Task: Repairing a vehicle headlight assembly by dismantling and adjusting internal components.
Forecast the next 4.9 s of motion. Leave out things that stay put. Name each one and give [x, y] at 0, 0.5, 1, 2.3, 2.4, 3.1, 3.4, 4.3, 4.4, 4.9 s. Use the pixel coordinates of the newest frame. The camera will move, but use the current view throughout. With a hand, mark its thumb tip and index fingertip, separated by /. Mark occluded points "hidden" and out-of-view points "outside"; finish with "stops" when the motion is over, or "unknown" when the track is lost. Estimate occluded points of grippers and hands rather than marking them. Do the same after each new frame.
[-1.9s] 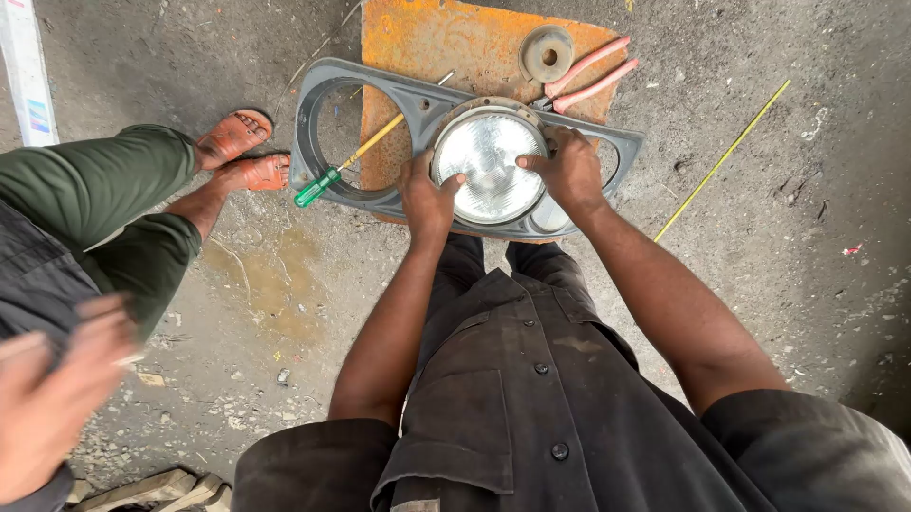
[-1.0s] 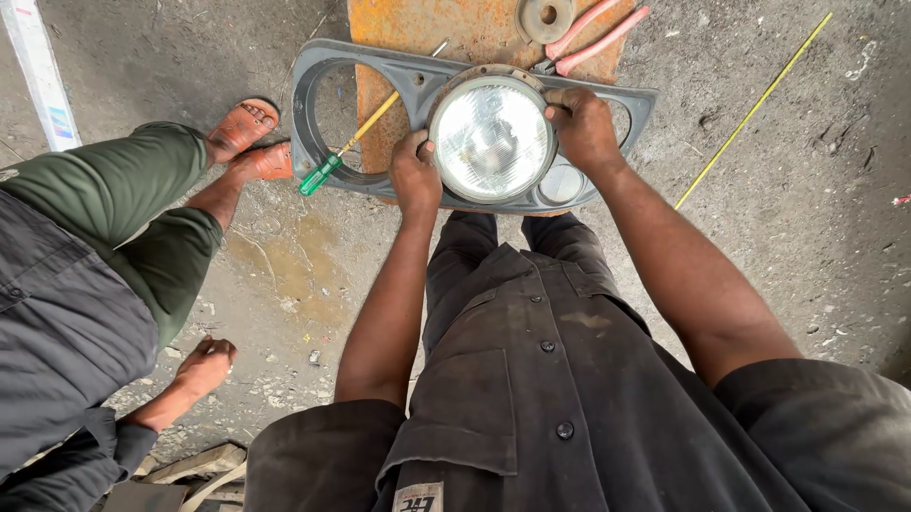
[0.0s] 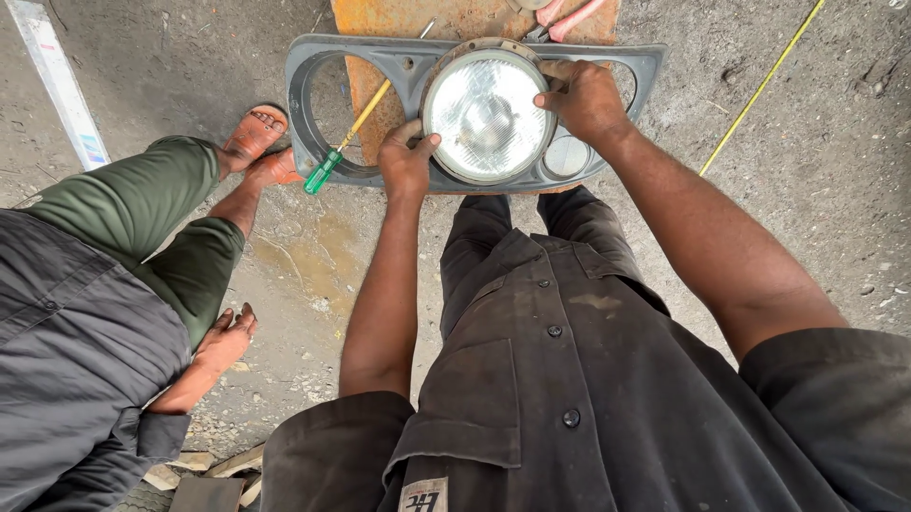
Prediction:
left hand: [440, 138]/[425, 120] [439, 140]/[424, 123] [442, 136]/[425, 125] [486, 160]/[422, 99] [485, 160]/[419, 102] [482, 163]/[419, 91] [481, 162]/[417, 94] [483, 158]/[417, 98] [484, 160]/[418, 115] [484, 153]/[439, 151]
right hand: [535, 102]/[542, 67] [536, 104]/[540, 66] [542, 91]/[542, 73] [538, 78]/[544, 71] [537, 78]/[543, 73] [535, 82]/[537, 81] [519, 97]/[542, 73] [521, 100]/[541, 90] [520, 98]/[539, 87] [529, 95]/[542, 82]

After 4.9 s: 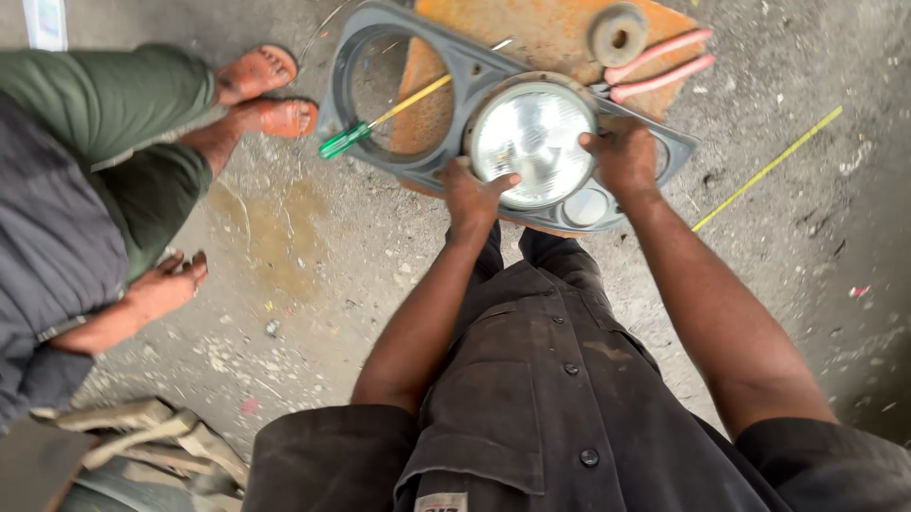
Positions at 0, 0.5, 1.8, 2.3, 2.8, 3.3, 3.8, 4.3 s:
pink-handled pliers: [641, 75] [641, 75] [641, 75] [641, 75] [641, 75] [641, 75] [622, 78] [628, 77]
right hand: [579, 142]/[593, 135] [587, 132]/[594, 130] outside [634, 234]/[638, 224] [602, 174]/[600, 168] [600, 100]/[602, 93] [648, 107]/[631, 62] [694, 87]/[637, 52]

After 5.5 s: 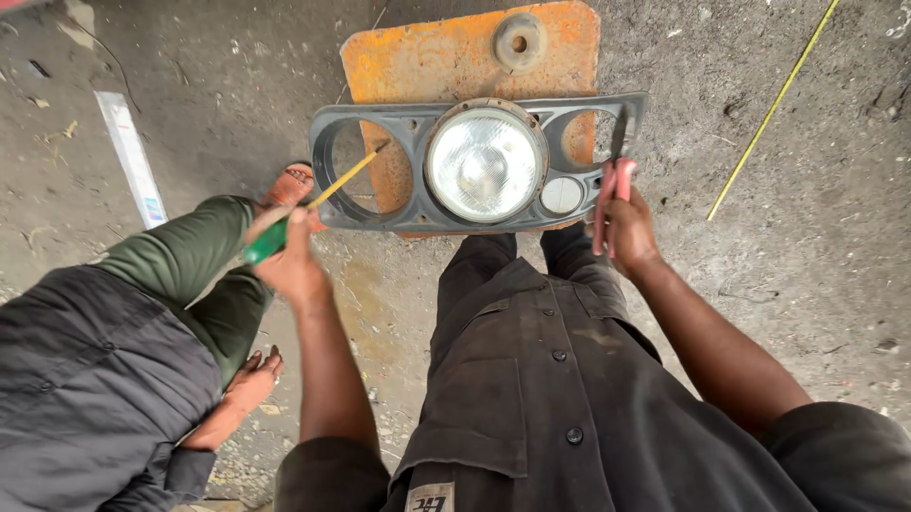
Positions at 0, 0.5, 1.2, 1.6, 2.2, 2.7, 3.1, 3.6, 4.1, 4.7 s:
green-handled screwdriver with yellow shaft: [316, 203] [448, 156] [495, 131] [485, 127] [483, 134] [503, 137] [494, 136] [449, 133] [353, 139] [345, 228]
pink-handled pliers: [618, 171] [585, 174] [535, 146] [492, 152] [562, 153] [514, 159] [540, 151] [553, 143] [557, 132] [567, 98]
left hand: [303, 213]/[293, 209] [394, 132]/[379, 133] [465, 106]/[443, 107] [463, 104]/[441, 103] [474, 115]/[453, 115] [494, 125]/[474, 120] [491, 125]/[470, 118] [465, 120]/[446, 117] [370, 128]/[364, 129] [327, 238]/[341, 229]
right hand: [606, 208]/[607, 181] [577, 195]/[560, 190] [517, 162]/[517, 155] [487, 179]/[511, 148] [539, 175]/[549, 157] [517, 180]/[514, 162] [513, 181]/[519, 156] [536, 171]/[540, 151] [541, 162]/[558, 130] [558, 142]/[586, 84]

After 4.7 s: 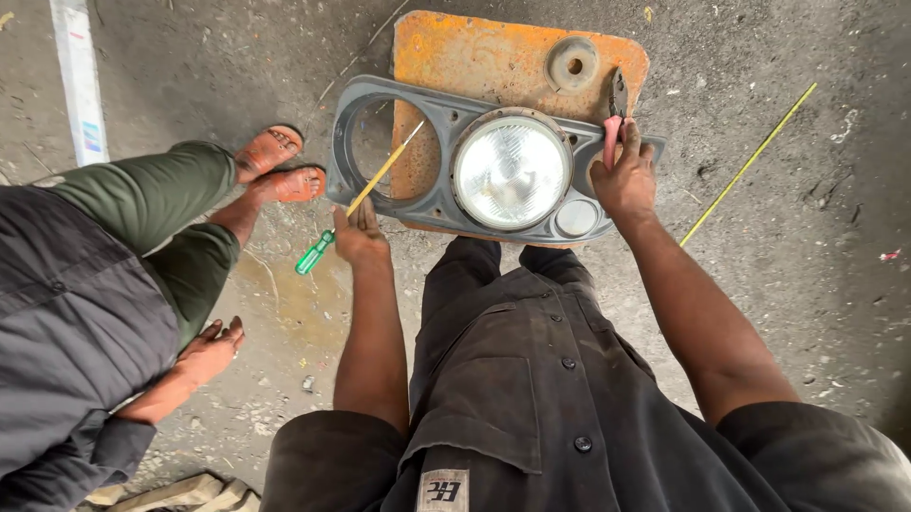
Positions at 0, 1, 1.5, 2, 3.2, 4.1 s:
green-handled screwdriver with yellow shaft: [356, 203] [391, 185] stops
pink-handled pliers: [613, 128] [614, 64] [622, 63] stops
left hand: [332, 209]/[348, 203] [392, 169]/[399, 168] [402, 159]/[400, 159] [510, 198]/[475, 161] [513, 206]/[481, 162] [511, 199]/[480, 166]
right hand: [597, 166]/[635, 119] [606, 117]/[628, 56] [565, 79]/[562, 75] [518, 61]/[518, 57] [526, 109]/[531, 101] [528, 92]/[528, 91]

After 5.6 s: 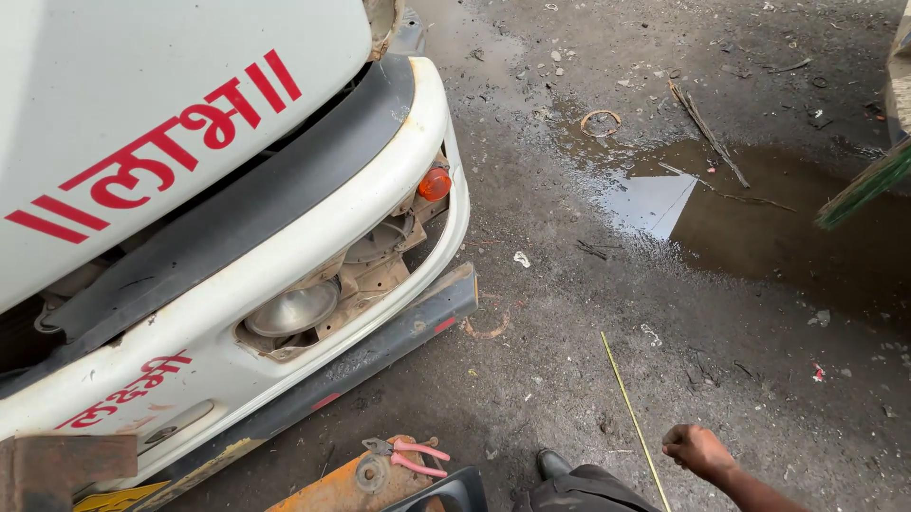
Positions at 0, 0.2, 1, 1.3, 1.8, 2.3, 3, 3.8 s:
right hand: [661, 447]/[664, 448] [660, 464]/[664, 468] outside outside [471, 490]/[468, 490] [369, 504]/[365, 502] [368, 509]/[364, 509] outside

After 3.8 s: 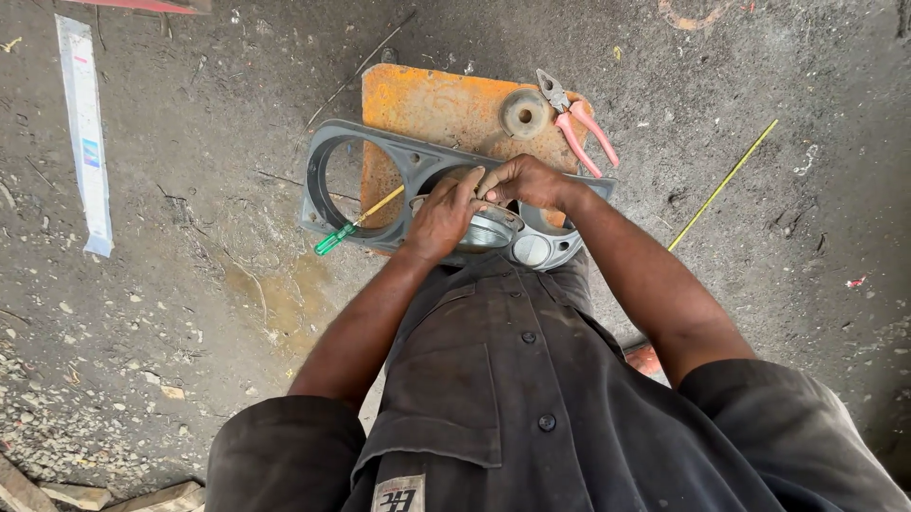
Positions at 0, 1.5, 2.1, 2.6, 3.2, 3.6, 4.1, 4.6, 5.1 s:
left hand: [481, 206]/[476, 167] [479, 210]/[475, 174] [478, 201]/[475, 168] [473, 202]/[462, 191] [477, 205]/[470, 197] stops

